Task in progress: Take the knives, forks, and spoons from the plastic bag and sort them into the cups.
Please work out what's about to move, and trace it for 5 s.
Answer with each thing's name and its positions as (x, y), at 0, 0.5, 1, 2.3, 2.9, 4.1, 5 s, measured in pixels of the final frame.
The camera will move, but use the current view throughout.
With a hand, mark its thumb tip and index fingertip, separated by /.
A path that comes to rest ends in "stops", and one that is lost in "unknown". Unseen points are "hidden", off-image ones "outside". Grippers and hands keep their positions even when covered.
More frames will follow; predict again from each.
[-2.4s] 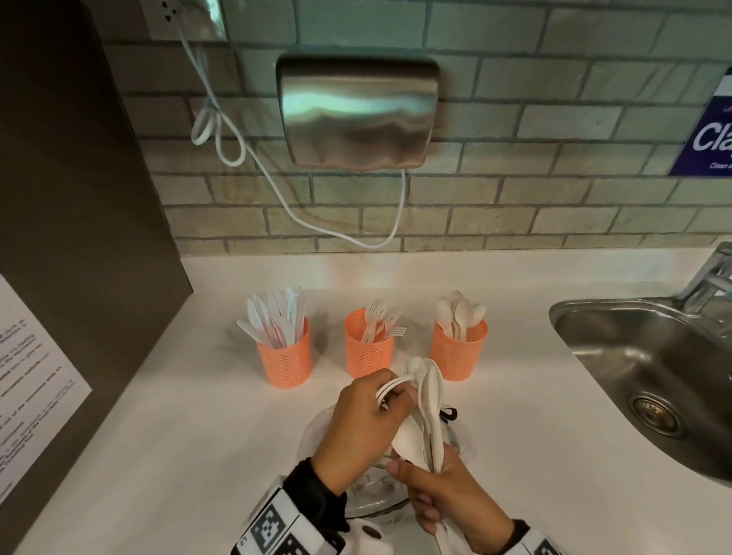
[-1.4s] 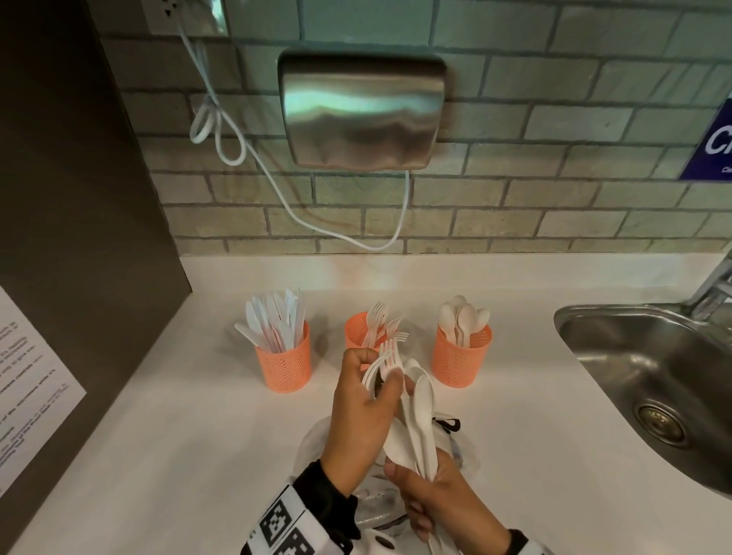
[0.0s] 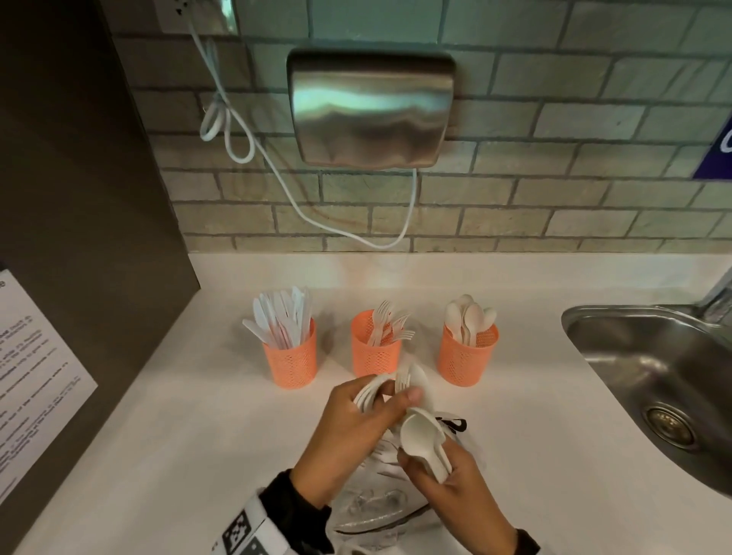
bunch of white plastic spoons: (424, 438) (418, 442) (419, 430) (448, 454) (420, 428) (536, 422) (508, 368)
bunch of white plastic forks: (375, 392) (362, 381) (371, 367) (355, 368) (366, 340) (371, 297) (382, 323)
left hand: (417, 395)/(406, 408) (402, 371)/(405, 373) (405, 361)/(408, 373) (398, 320)/(406, 341) (388, 346)/(387, 350) (393, 276)/(383, 294) (387, 279)/(391, 273)
right hand: (395, 455)/(392, 436) (419, 476)/(412, 443) (388, 475)/(377, 455) (421, 473)/(384, 487) (400, 448)/(398, 428) (508, 403)/(511, 438) (511, 336)/(481, 353)

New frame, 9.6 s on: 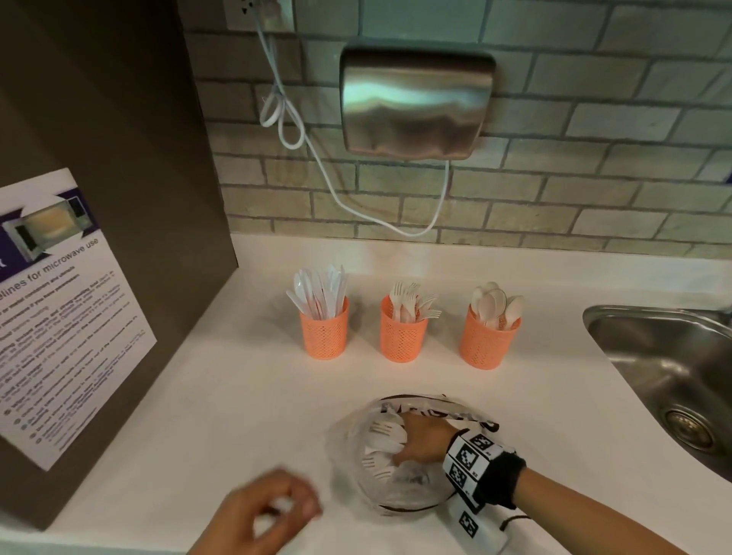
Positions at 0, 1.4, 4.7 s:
clear plastic bag with black print: (403, 455) (394, 422) (397, 426)

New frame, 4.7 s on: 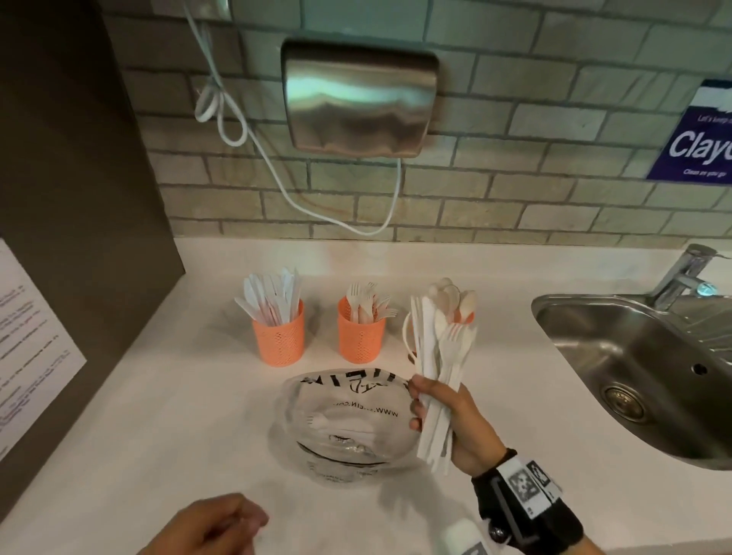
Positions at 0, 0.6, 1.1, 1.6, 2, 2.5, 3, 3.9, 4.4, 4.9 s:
bunch of mixed white plastic cutlery: hidden (404, 409) (398, 420) (403, 416) (394, 412) (390, 387) (390, 351) (388, 360) stops
bunch of white plastic knives: hidden hidden (360, 359) (292, 314) (354, 362) (292, 336) (343, 317) (362, 300) (368, 273) (371, 277)

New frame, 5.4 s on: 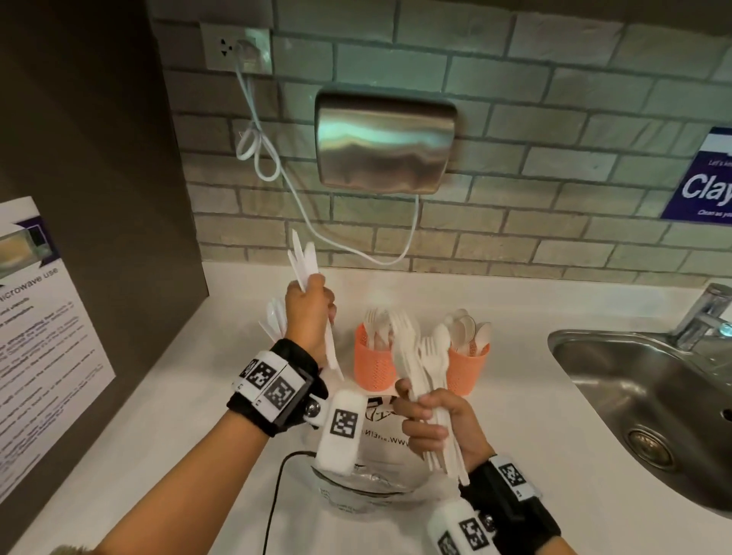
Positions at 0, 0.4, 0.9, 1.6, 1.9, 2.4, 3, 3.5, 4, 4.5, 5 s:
bunch of mixed white plastic cutlery: (430, 391) (429, 389) (428, 386) (429, 366) (422, 361) (421, 364) (418, 377) (432, 407) (430, 411) (432, 406) (432, 399)
bunch of white plastic knives: (311, 292) (326, 363) (289, 302) (300, 322) hidden hidden hidden hidden hidden hidden hidden
bunch of white plastic forks: hidden hidden hidden hidden hidden hidden hidden (343, 315) (366, 334) (357, 360) (394, 373)
left hand: (320, 278)/(323, 283) (342, 336)/(351, 335) (289, 263)/(301, 293) (306, 285)/(301, 282) (305, 293)/(309, 297) (322, 299)/(305, 311) (412, 350)/(406, 382) (355, 313)/(372, 313) (397, 334)/(388, 343) (365, 337)/(384, 352) (430, 391)/(430, 377)

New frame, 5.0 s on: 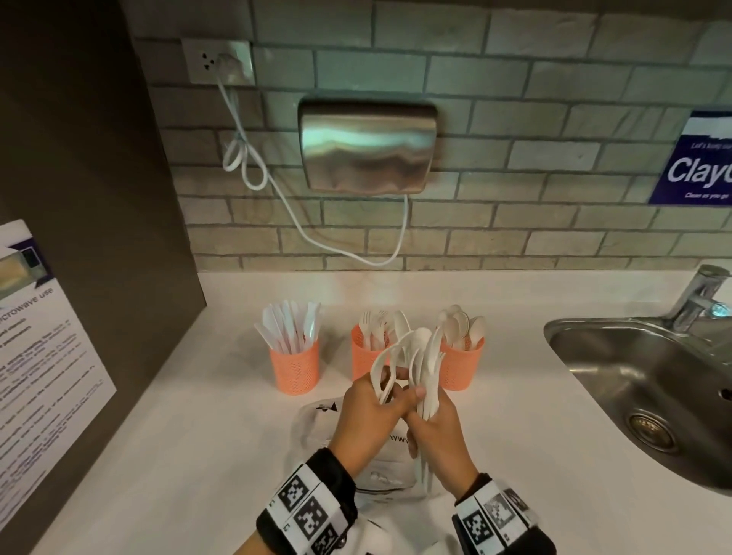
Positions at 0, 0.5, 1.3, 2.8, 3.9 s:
bunch of mixed white plastic cutlery: (426, 395) (417, 399) (419, 383) (406, 366) (426, 370)
bunch of white plastic forks: (385, 372) (381, 367) (363, 354) (354, 306) (355, 360)
left hand: (421, 388)/(420, 373) (396, 378)/(403, 389) (374, 340)/(372, 344) (368, 305)/(369, 316) (389, 345)/(392, 341)
right hand: (395, 393)/(396, 375) (384, 398)/(380, 386) (404, 399)/(415, 389) (401, 381)/(416, 374) (401, 373)/(418, 392)

